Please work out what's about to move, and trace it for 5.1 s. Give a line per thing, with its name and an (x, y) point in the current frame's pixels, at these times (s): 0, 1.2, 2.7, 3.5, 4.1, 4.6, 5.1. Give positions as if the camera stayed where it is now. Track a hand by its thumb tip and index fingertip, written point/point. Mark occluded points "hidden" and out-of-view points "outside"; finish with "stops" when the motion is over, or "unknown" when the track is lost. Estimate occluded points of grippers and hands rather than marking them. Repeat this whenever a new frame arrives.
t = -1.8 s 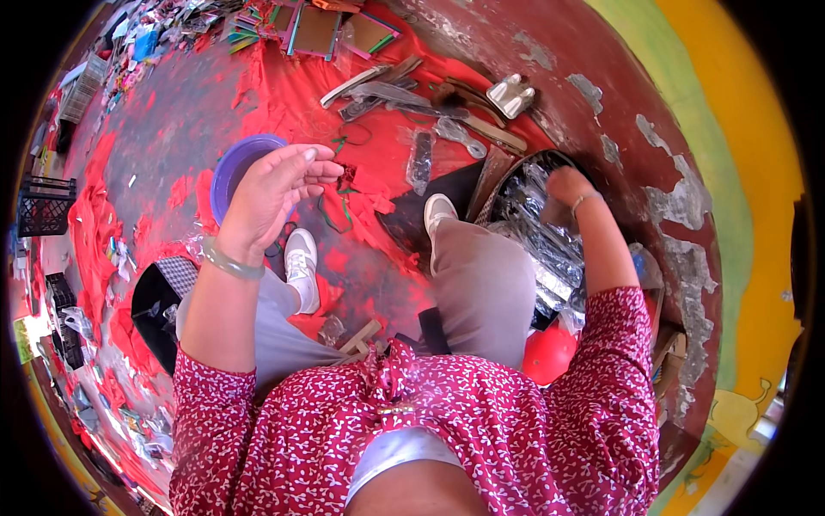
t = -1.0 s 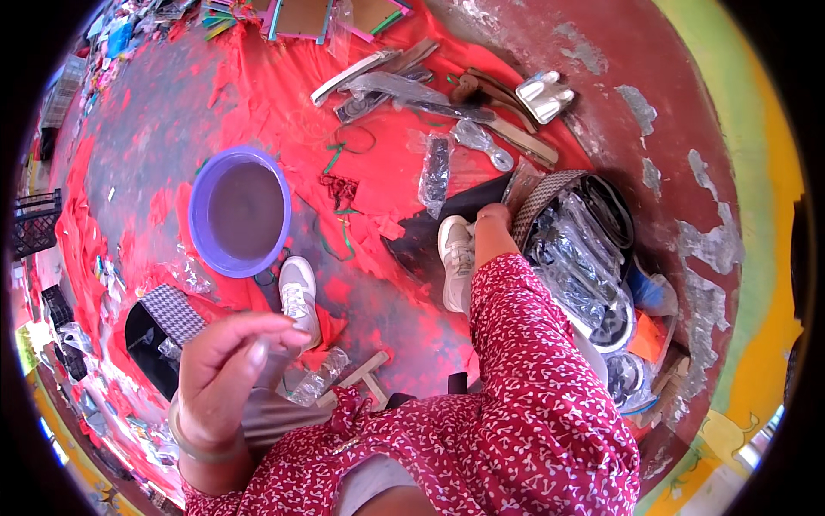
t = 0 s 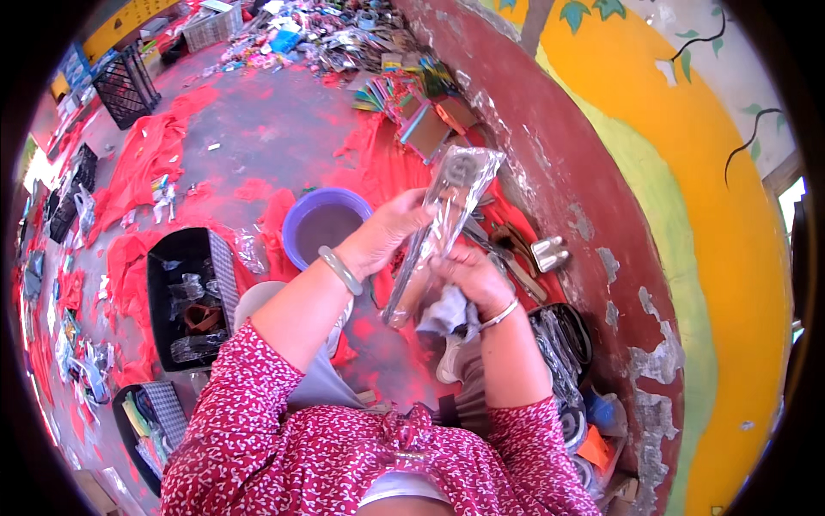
gray cloth: (447, 316) (464, 245) (500, 238) (494, 234) (437, 252) (407, 210) (429, 227)
brown belt in clear plastic wrapper: (436, 232) (408, 236) (417, 243) (425, 249) (441, 247) (405, 209) (405, 178)
left hand: (436, 207)/(447, 197) (432, 238)/(441, 221) (426, 229)/(433, 219) (439, 243)/(443, 231) (454, 246)/(459, 250) (429, 197)/(439, 197) (413, 194)/(418, 191)
right hand: (434, 263)/(426, 260) (489, 190)/(472, 190) (527, 200)/(527, 194) (535, 194)/(541, 189) (502, 181)/(504, 172) (448, 217)/(447, 204) (466, 222)/(457, 221)

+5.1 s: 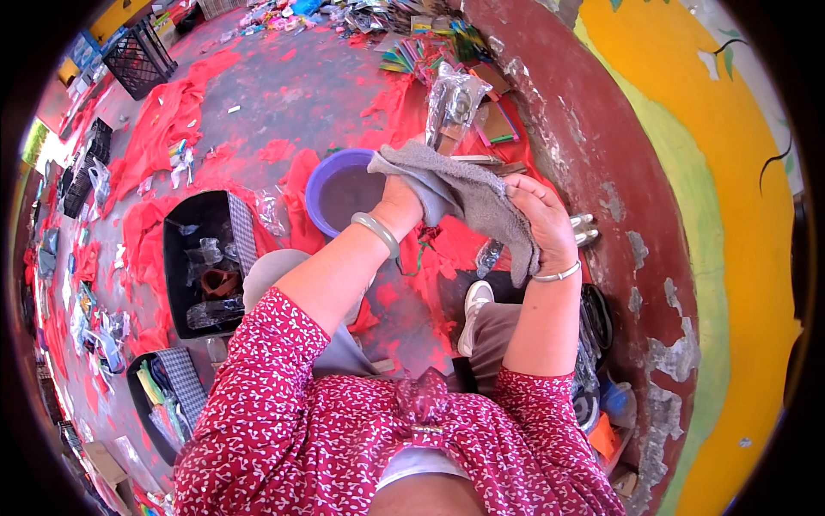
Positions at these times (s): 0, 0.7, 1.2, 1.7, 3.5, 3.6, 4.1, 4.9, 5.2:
gray cloth: (467, 191) (483, 198) (502, 200) (509, 191) (532, 182) (531, 190) (510, 182) (523, 189) (592, 192)
brown belt in clear plastic wrapper: (447, 135) (453, 253) (459, 231) (458, 236) (487, 232) (488, 235) (472, 232) (481, 229) (464, 214)
left hand: (449, 155)/(454, 152) (490, 204)/(494, 192) (470, 190)/(481, 180) (465, 199)/(477, 199) (480, 257)/(499, 224) (482, 258)/(500, 226) (494, 230)/(490, 225) (494, 239)/(495, 233) (476, 221)/(478, 216)
right hand: (508, 189)/(498, 187) (529, 175)/(510, 142) (542, 187)/(536, 181) (566, 178)/(561, 175) (553, 176)/(551, 166) (552, 175)/(551, 167) (532, 171)/(526, 161) (557, 174)/(548, 173) (626, 195)/(607, 177)

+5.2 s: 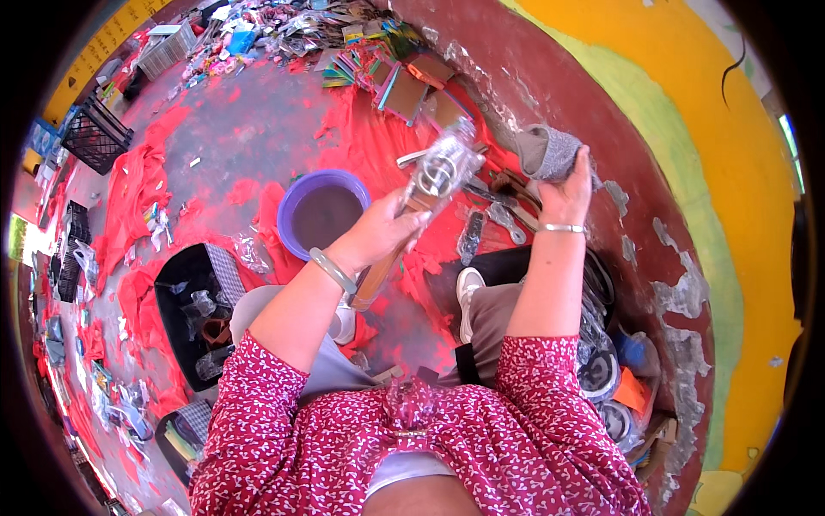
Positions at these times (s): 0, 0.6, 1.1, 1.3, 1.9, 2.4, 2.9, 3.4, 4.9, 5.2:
gray cloth: (547, 152) (476, 154) (490, 153) (471, 159) (512, 161) (521, 156) (494, 183) (453, 163) (432, 154) (415, 177)
brown belt in clear plastic wrapper: (415, 210) (415, 179) (428, 195) (430, 199) (442, 210) (446, 199) (401, 201) (406, 205) (386, 208) (369, 183)
left hand: (427, 214)/(431, 208) (428, 192)/(429, 179) (436, 213)/(443, 184) (435, 219)/(442, 194) (453, 228)/(453, 215) (435, 224)/(430, 177) (407, 181)/(426, 171) (420, 181)/(429, 168) (400, 181)/(411, 158) (356, 148)/(384, 136)
right hand: (582, 147)/(558, 133) (484, 172)/(479, 138) (486, 172)/(482, 149) (473, 180)/(471, 149) (487, 137)/(489, 152) (520, 128)/(503, 145) (515, 159)/(511, 161) (443, 169)/(444, 152) (419, 191)/(398, 161) (408, 197)/(396, 171)

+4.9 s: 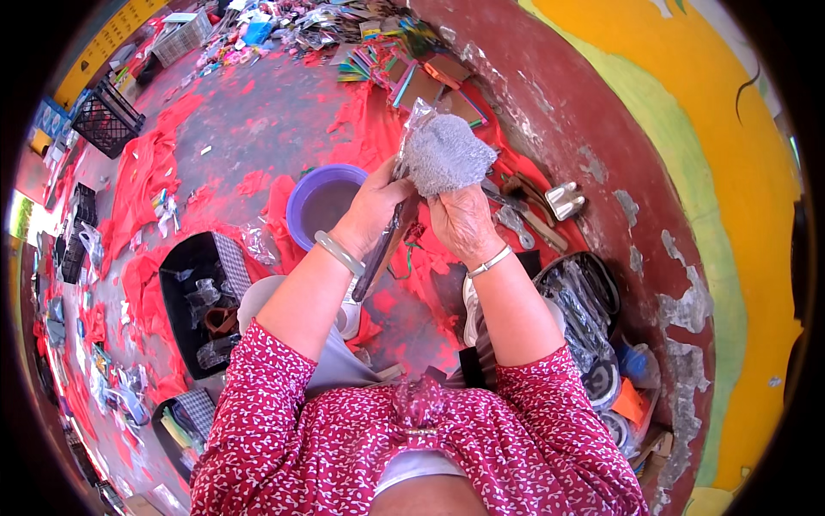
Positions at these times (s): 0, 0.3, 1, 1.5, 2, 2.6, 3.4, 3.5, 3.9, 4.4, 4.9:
gray cloth: (447, 155) (429, 176) (395, 163) (388, 181) (375, 221) (450, 190) (415, 182) (418, 180) (403, 159) (406, 182) (393, 220)
brown belt in clear plastic wrapper: (398, 206) (383, 180) (378, 151) (367, 157) (327, 144) (346, 151) (397, 153) (401, 155) (381, 143) (401, 159) (347, 165)
left hand: (414, 180)/(426, 157) (372, 145)/(400, 134) (356, 135)/(387, 131) (359, 137)/(382, 146) (291, 119)/(316, 99) (311, 114)/(343, 95) (380, 144)/(396, 136) (380, 137)/(397, 131) (384, 124)/(387, 122) (409, 122)/(409, 114) (319, 102)/(336, 105)
right hand: (432, 191)/(413, 160) (422, 197)/(411, 169) (380, 189)/(395, 205) (379, 209)/(394, 219) (370, 242)/(388, 253) (507, 173)/(476, 145) (403, 175)/(406, 151) (407, 170)/(410, 151) (389, 191)/(413, 168) (396, 196)/(391, 185) (381, 228)/(374, 217)

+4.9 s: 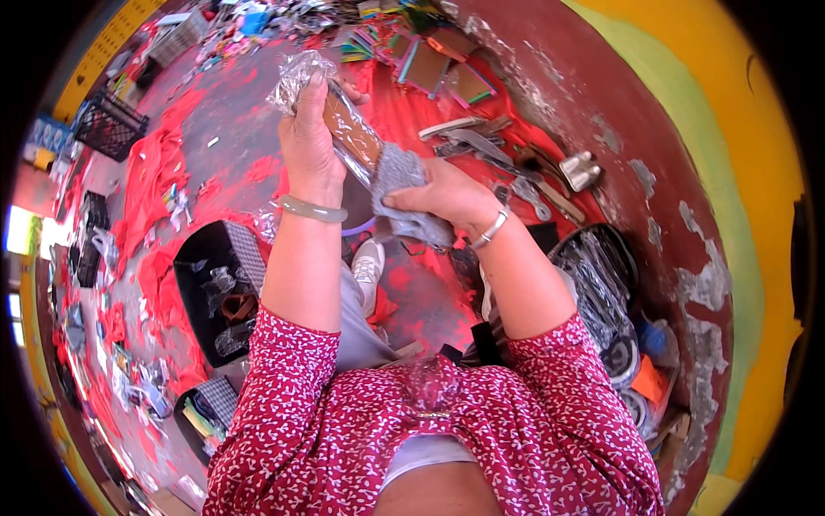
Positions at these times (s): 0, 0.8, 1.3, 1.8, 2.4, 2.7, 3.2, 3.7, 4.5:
gray cloth: (404, 193) (427, 179) (408, 182) (439, 149) (461, 117) (441, 125) (506, 157) (488, 143) (486, 132)
brown belt in clear plastic wrapper: (352, 139) (339, 118) (339, 125) (382, 139) (435, 191) (424, 195) (452, 172) (433, 192) (425, 180)
left hand: (318, 78)/(337, 80) (288, 80)/(316, 80) (305, 91)/(326, 92) (351, 98)/(399, 92) (423, 130)/(455, 128) (430, 130)/(434, 96) (460, 171)/(472, 131) (449, 144)/(460, 122) (413, 117)/(443, 117)
right hand: (391, 202)/(384, 192) (417, 198)/(417, 176) (417, 205)/(427, 190) (441, 191)/(433, 155) (454, 135)/(459, 103) (433, 154)/(451, 106) (538, 112)/(509, 105) (485, 127)/(482, 104) (506, 113)/(498, 98)

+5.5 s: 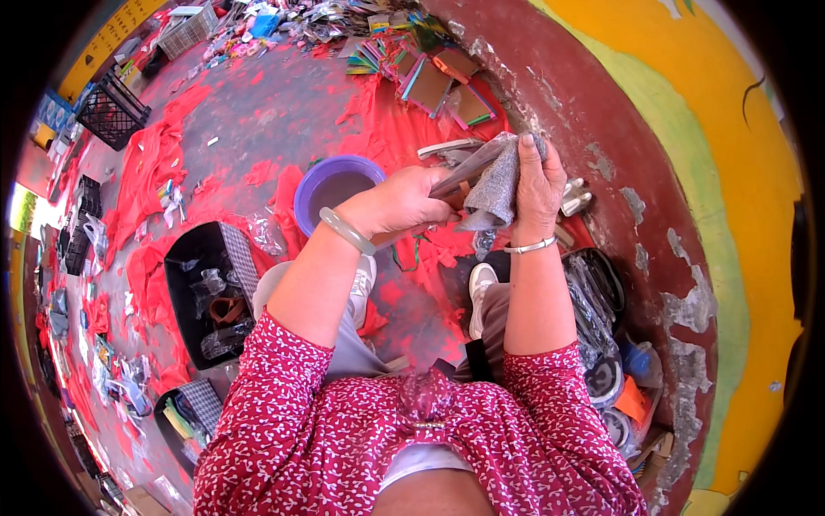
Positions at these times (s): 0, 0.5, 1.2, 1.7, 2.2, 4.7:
gray cloth: (496, 187) (562, 155) (515, 172) (585, 185) (505, 173) (508, 148)
brown belt in clear plastic wrapper: (449, 188) (440, 178) (459, 195) (459, 202) (449, 190) (441, 180)
left hand: (455, 221)/(465, 204) (427, 208)/(435, 191) (448, 224)/(448, 210) (438, 230)/(444, 218) (441, 220)/(453, 204) (453, 197)/(439, 172)
right hand: (524, 138)/(517, 140) (608, 142)/(577, 125) (509, 140)/(525, 156) (625, 156)/(603, 144) (495, 167)/(499, 139) (496, 149)/(515, 113)

